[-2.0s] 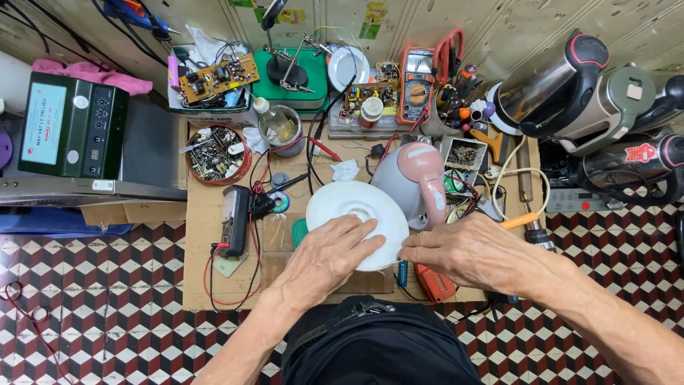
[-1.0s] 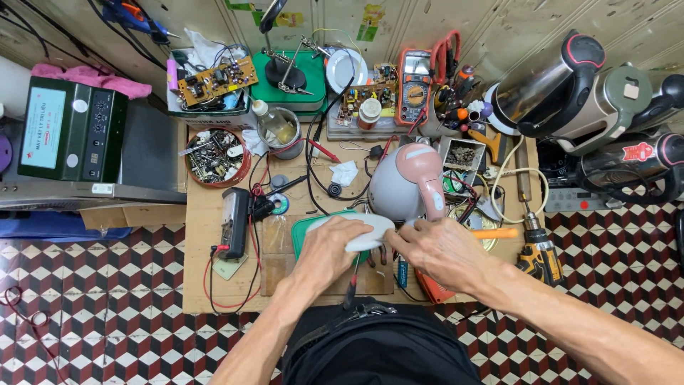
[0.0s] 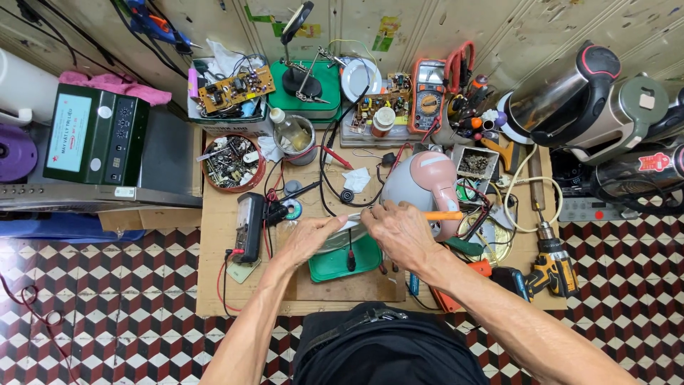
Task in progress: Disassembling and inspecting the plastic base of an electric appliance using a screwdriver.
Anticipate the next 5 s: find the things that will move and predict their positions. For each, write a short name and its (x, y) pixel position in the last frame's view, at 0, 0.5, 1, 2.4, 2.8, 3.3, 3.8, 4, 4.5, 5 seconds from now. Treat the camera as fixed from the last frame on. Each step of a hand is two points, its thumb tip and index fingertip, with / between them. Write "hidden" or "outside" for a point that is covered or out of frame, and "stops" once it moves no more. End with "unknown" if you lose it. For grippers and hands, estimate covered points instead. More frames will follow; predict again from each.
round white plastic kettle base: (342, 230) (341, 237) (329, 245) (333, 243) (344, 254) (340, 241) (340, 243) (341, 242) (344, 241) (347, 239)
orange-handled knife: (431, 216) (442, 178) hidden (448, 291) stops
screwdriver with black and red handle: (351, 255) (350, 253) (358, 242) (398, 229) (384, 226) (378, 259) (375, 258) stops
left hand: (343, 222)/(340, 233) (324, 224)/(335, 240) (299, 230)/(316, 229) (267, 231)/(289, 226) (331, 228)/(343, 239) (329, 230)/(339, 232) (329, 232)/(337, 231) (340, 241)/(340, 231) (349, 246)/(344, 233) (351, 246)/(345, 234)
right hand: (379, 229)/(374, 218) (396, 206)/(391, 202) (354, 255)/(362, 254) (376, 237)/(378, 226) (373, 234)/(375, 220) (377, 266)/(369, 251) (374, 264)/(365, 249) (373, 264)/(368, 248) (376, 265)/(368, 250) (373, 262)/(371, 253)

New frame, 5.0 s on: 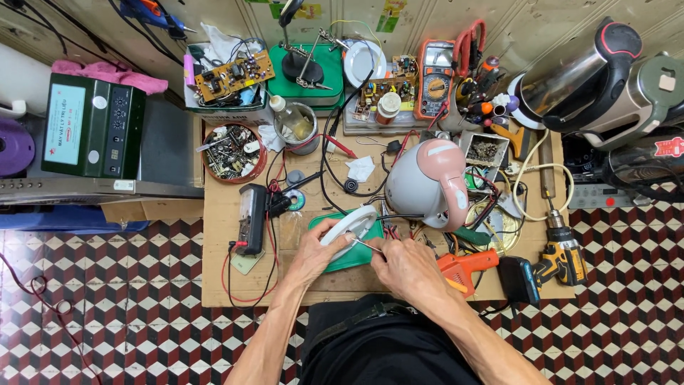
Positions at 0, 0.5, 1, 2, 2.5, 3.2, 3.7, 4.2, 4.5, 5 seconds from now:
round white plastic kettle base: (348, 231) (353, 248) (358, 235) (352, 239) (351, 240) (363, 241) (362, 240) (362, 233) stops
orange-handled knife: (454, 284) (454, 284) (454, 284) (454, 284) (454, 284) (454, 284) (454, 284) (454, 284) (431, 258) (392, 215)
screwdriver with black and red handle: (375, 249) (381, 248) (390, 242) (380, 250) (378, 254) (393, 238) (385, 248) (381, 250) (366, 276) (366, 276)
left hand: (353, 238)/(347, 226) (353, 251)/(347, 239) (358, 244)/(355, 233) (350, 238)/(350, 229) (350, 241)/(352, 232) (362, 246)/(362, 233) (361, 243)/(359, 232) (366, 236)/(363, 223) (365, 236)/(363, 218) (361, 246)/(370, 222)
right hand: (376, 256)/(374, 246) (384, 256)/(397, 259) (391, 250)/(390, 251) (384, 260)/(378, 243) (384, 262)/(374, 243) (392, 249)/(384, 247) (388, 256)/(382, 249) (390, 266)/(380, 248) (397, 266)/(390, 242) (393, 218)/(391, 206)

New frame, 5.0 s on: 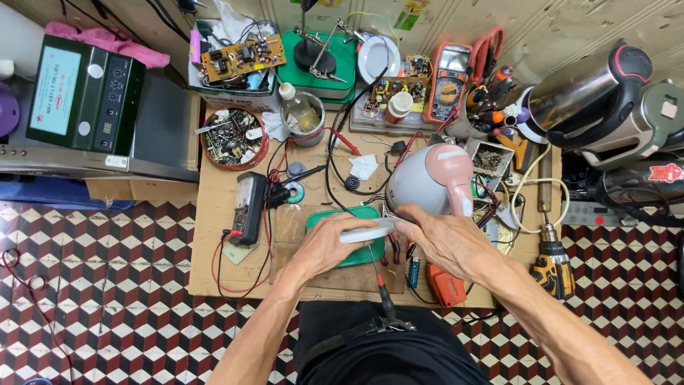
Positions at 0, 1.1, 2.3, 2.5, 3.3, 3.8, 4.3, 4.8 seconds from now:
round white plastic kettle base: (367, 230) (370, 241) (372, 241) (371, 242) (373, 240) (368, 241) (352, 244) (351, 244)
orange-handled knife: (402, 218) (473, 236) (477, 244) (477, 246) (489, 261) (449, 249) (443, 257) (445, 258)
screwdriver with black and red handle: (381, 283) (381, 283) (381, 283) (381, 283) (381, 283) (381, 283) (381, 283) (361, 297)
left hand: (365, 247)/(376, 223) (368, 251)/(371, 224) (369, 252)/(374, 225) (370, 252)/(374, 225) (368, 251)/(371, 222) (369, 255)/(365, 219) (365, 264)/(310, 241) (348, 261)/(356, 247)
right hand: (403, 221)/(400, 208) (396, 248)/(388, 246) (400, 251)/(390, 245) (402, 251)/(391, 245) (411, 243)/(404, 233) (389, 260)/(375, 240) (387, 263)/(372, 244) (387, 265)/(371, 244)

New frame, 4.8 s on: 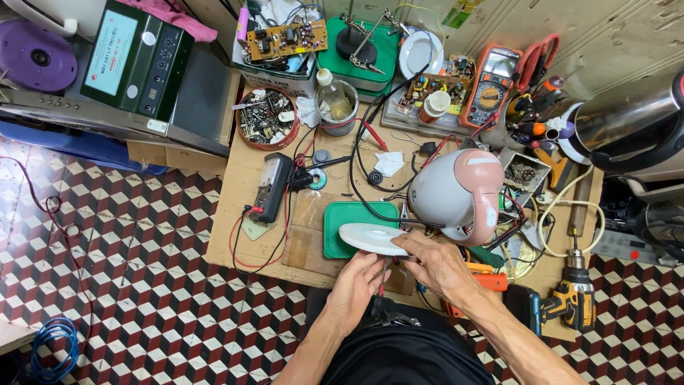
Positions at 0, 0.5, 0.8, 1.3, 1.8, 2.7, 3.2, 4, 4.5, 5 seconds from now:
orange-handled knife: (470, 266) (470, 267) (470, 266) (453, 319) (502, 262) (493, 231) (471, 198) (463, 197) (492, 237) (467, 205)
left hand: (370, 254)/(379, 242) (363, 256)/(351, 226) (391, 265)/(393, 237) (377, 257)/(386, 238) (373, 260)/(383, 241) (374, 261)/(383, 242) stops
right hand: (408, 265)/(395, 241) (407, 266)/(395, 241) (406, 268)/(396, 242) (448, 253)/(434, 258) (437, 248)/(428, 235) (447, 254)/(423, 237) (433, 243)/(416, 241) (429, 245)/(415, 245) (437, 254)/(427, 253) (427, 251)/(427, 251)

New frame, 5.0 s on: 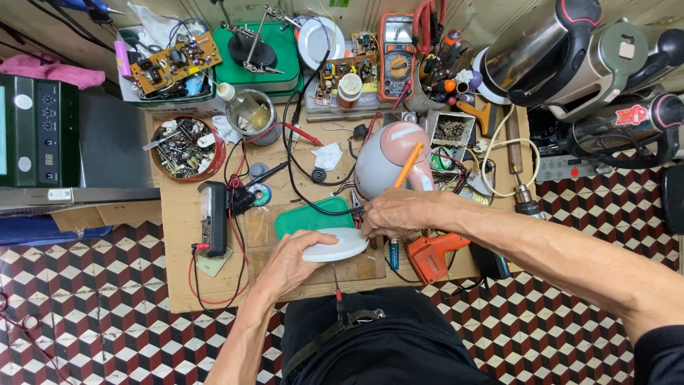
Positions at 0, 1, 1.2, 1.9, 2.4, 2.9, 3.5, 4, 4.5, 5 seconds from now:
round white plastic kettle base: (335, 245) (338, 238) (337, 238) (333, 234) (323, 224) (320, 227) (313, 217) (312, 220) (308, 226) (284, 218)
orange-handled knife: (402, 178) (445, 245) (444, 245) (438, 245) hidden hidden hidden hidden hidden hidden
screwdriver with black and red handle: (339, 297) (339, 297) (339, 297) (339, 297) (338, 272) (351, 254) (359, 242) (334, 239) (323, 251) (356, 240)
left hand: (332, 260)/(334, 243) (335, 256)/(335, 233) (334, 256)/(330, 222) (333, 258)/(326, 224) (328, 247)/(316, 219) (310, 246)/(312, 217) (308, 234)/(300, 206) (300, 232)/(293, 209) (292, 213)/(298, 209) (229, 214)/(258, 198)
right hand: (378, 233)/(378, 233) (369, 238)/(367, 229) (368, 237)/(364, 224) (360, 229)/(358, 217) (331, 280)/(333, 274) (354, 260)/(344, 246) (353, 247)/(352, 244) (317, 220)/(329, 238) (306, 223)/(316, 240) (345, 244)/(345, 218)

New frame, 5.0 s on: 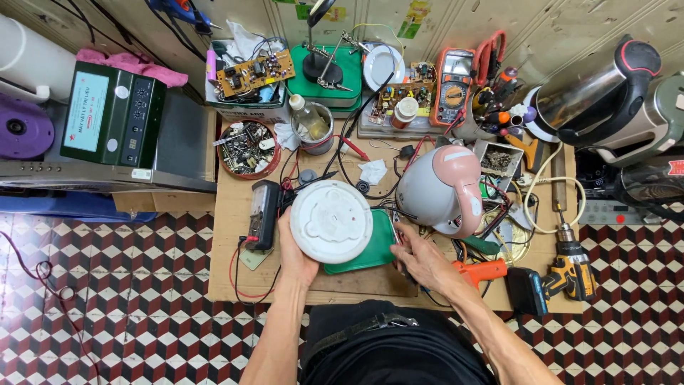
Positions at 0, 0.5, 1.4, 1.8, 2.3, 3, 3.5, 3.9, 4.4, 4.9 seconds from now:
round white plastic kettle base: (331, 221) (326, 222) (204, 183) (232, 220) (324, 242) (356, 234) (356, 234) (356, 234) (356, 234) (367, 239)
screwdriver with black and red handle: (402, 248) (427, 197) (339, 316) (362, 278) (369, 257) (380, 245) (417, 258) (443, 256) (407, 242) (401, 258)
left hand: (287, 208)/(313, 198) (290, 215)/(311, 202) (149, 215)/(170, 195) (176, 266)/(192, 232) (346, 279)/(339, 260) (299, 276)/(314, 281) (75, 366)/(109, 354) unknown
right hand: (390, 251)/(389, 227) (418, 198)/(413, 196) (338, 299)/(346, 319) (356, 261)/(359, 276) (365, 250)/(368, 250) (374, 249)/(372, 249) (409, 257)/(408, 270) (435, 254)/(433, 258) (398, 243)/(401, 231) (385, 244)/(384, 242)

